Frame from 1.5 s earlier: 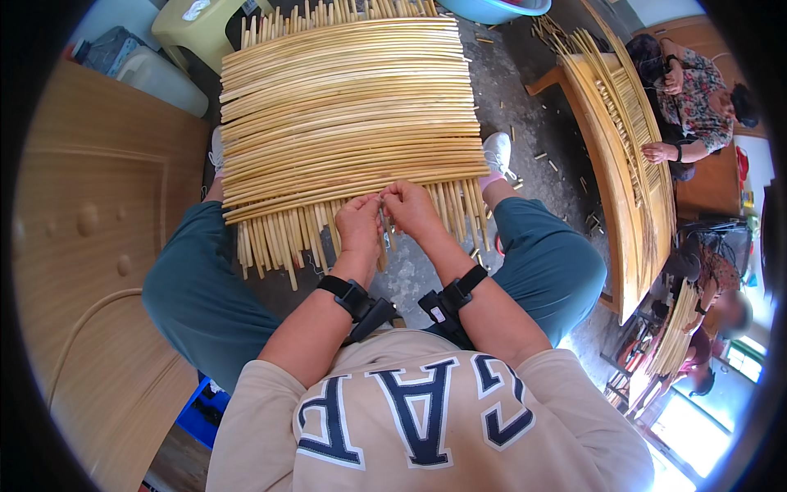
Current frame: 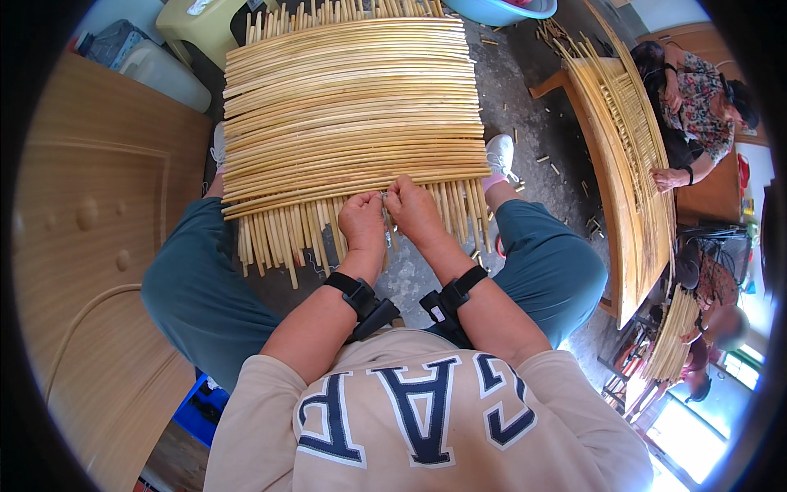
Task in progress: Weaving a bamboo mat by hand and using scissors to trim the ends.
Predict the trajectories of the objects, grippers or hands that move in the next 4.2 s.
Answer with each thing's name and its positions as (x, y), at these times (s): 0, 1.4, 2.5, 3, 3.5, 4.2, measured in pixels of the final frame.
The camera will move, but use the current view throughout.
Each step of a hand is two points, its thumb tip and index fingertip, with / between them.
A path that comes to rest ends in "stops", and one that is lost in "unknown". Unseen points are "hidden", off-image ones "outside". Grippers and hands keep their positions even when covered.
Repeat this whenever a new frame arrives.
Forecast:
right hand: (389, 188)/(396, 189) (387, 187)/(390, 188) (387, 194)/(389, 196) (382, 197)/(387, 195) (380, 201)/(384, 201) (382, 201)/(385, 206)

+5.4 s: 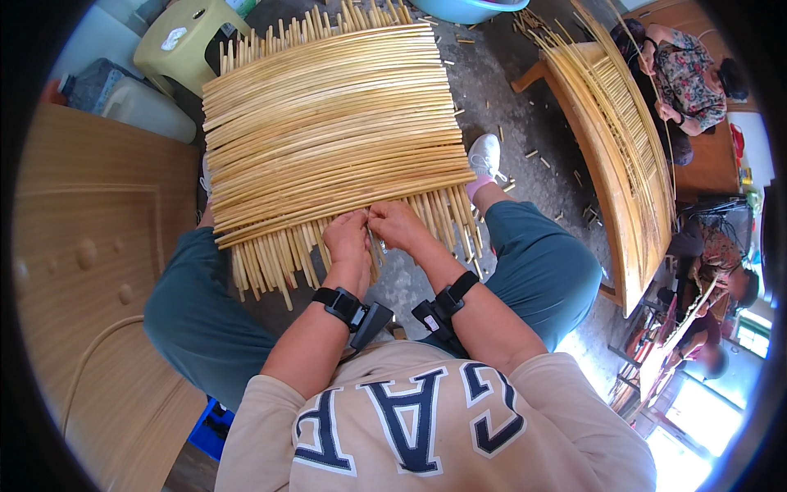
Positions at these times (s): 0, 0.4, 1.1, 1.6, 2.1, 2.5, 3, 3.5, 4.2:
left hand: (365, 203)/(365, 206) (337, 214)/(341, 221) (339, 252)/(320, 208) (285, 240)/(270, 205) (293, 234)/(270, 196) (287, 238)/(271, 206) (287, 235)/(276, 207) (291, 231)/(282, 204) (290, 227)/(284, 221)
right hand: (370, 215)/(373, 223) (375, 218)/(375, 224) (371, 230)/(376, 189) (389, 220)/(402, 177) (428, 202)/(442, 168) (407, 215)/(417, 177) (330, 221)/(329, 178) (318, 229)/(323, 197) (301, 231)/(308, 225)

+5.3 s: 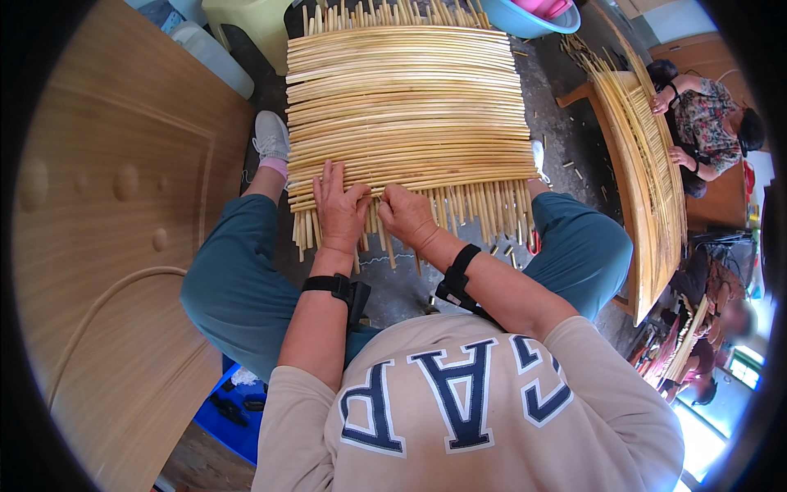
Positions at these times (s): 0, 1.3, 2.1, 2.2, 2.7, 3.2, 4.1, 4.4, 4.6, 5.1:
left hand: (366, 194)/(366, 185) (367, 194)/(363, 186) (368, 187)/(364, 184) (369, 186)/(364, 183) (369, 197)/(365, 191) (370, 195)/(367, 192) (365, 193)/(364, 188) (366, 191)/(364, 188) (364, 189)/(364, 182) (363, 170)/(363, 168)

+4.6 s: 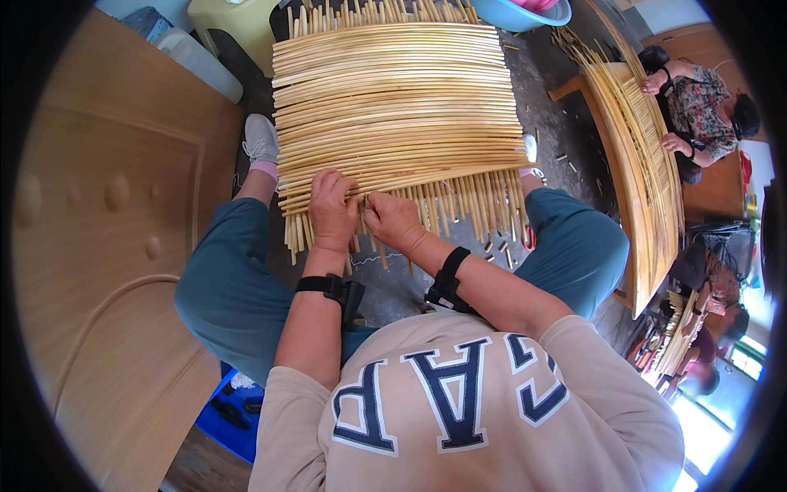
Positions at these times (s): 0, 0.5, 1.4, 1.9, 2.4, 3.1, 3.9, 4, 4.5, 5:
left hand: (354, 191)/(353, 184) (352, 172)/(352, 170) (354, 180)/(352, 177) (352, 185)/(351, 175) (353, 185)/(352, 175) (352, 179)/(351, 177) (352, 171)/(351, 169) (351, 173)/(350, 169) (350, 185)/(351, 175) (350, 191)/(350, 178)

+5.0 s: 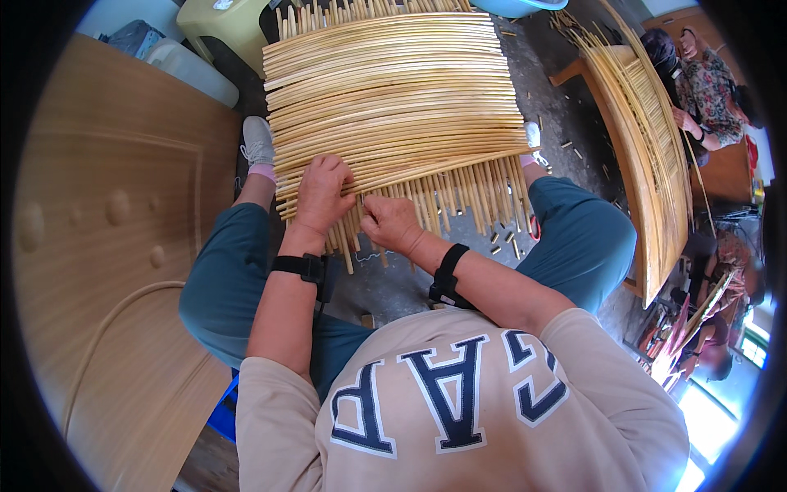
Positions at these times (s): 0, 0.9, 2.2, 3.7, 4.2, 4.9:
left hand: (348, 189)/(347, 177) (351, 188)/(359, 207) (364, 199)/(359, 213) (341, 164)/(326, 133) unknown
right hand: (365, 213)/(371, 212) (364, 207)/(370, 207) (403, 170)/(414, 130) (445, 135)/(461, 106) (438, 159)/(453, 126) (436, 155)/(456, 124)

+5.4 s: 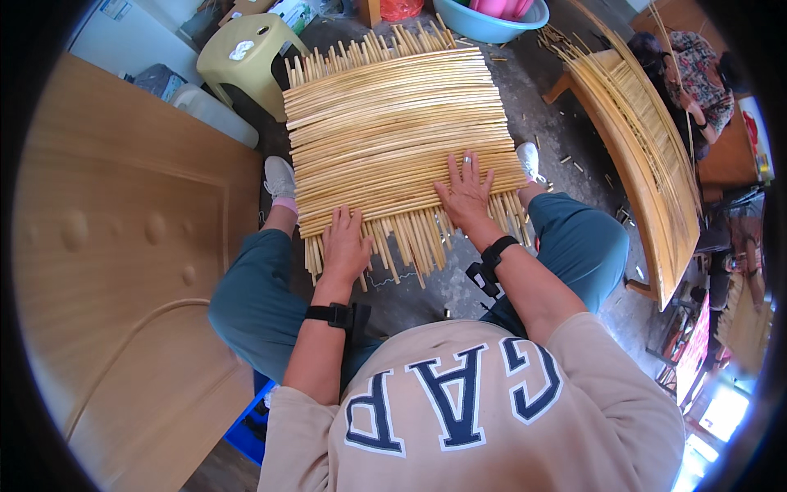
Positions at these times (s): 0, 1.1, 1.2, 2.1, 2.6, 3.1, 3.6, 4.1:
left hand: (368, 237)/(355, 207) (386, 239)/(373, 202) (382, 237)/(370, 202) (369, 228)/(360, 225) (381, 219)/(373, 225) stops

